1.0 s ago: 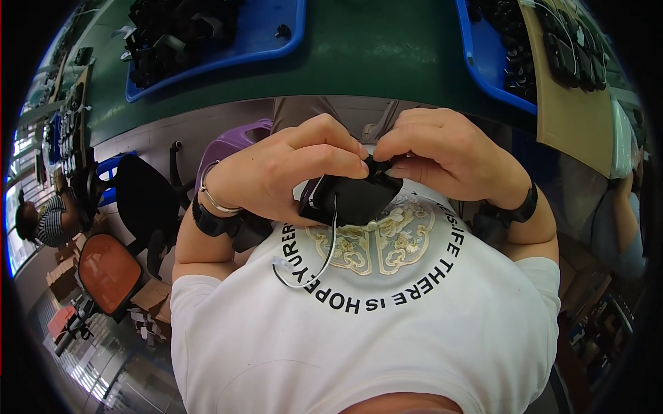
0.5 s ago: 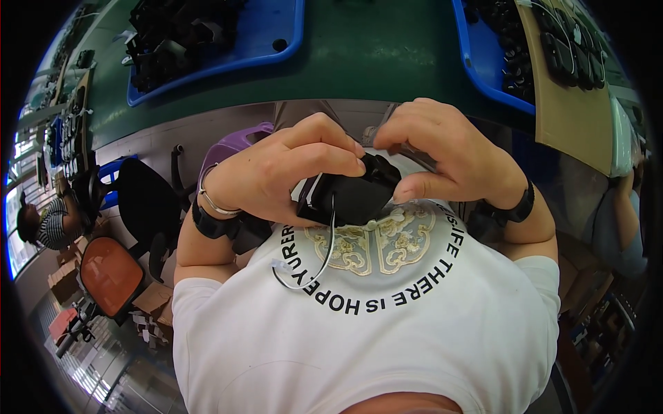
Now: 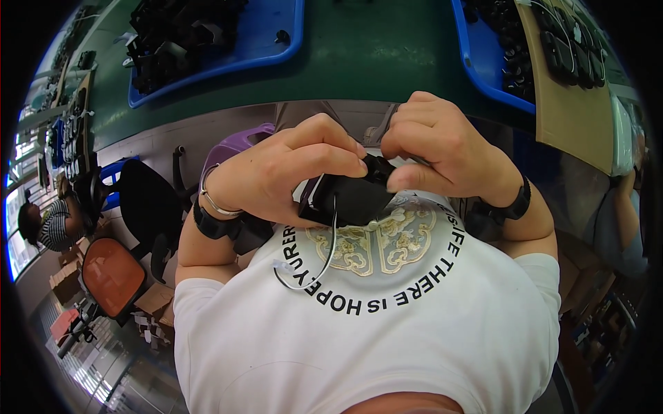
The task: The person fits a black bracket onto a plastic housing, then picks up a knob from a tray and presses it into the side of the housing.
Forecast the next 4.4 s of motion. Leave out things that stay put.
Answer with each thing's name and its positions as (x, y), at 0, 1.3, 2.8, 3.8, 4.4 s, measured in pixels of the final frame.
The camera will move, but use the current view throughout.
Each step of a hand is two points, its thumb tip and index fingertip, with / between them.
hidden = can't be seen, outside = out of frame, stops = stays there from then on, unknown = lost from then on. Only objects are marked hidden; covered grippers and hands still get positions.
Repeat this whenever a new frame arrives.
left hand: (328, 224)/(363, 175) (337, 219)/(369, 169) (340, 218)/(369, 165) (335, 213)/(363, 157) (337, 217)/(368, 163)
right hand: (386, 185)/(386, 152) (395, 188)/(394, 153) (380, 170)/(398, 152) (386, 161)/(374, 142) (381, 165)/(398, 156)

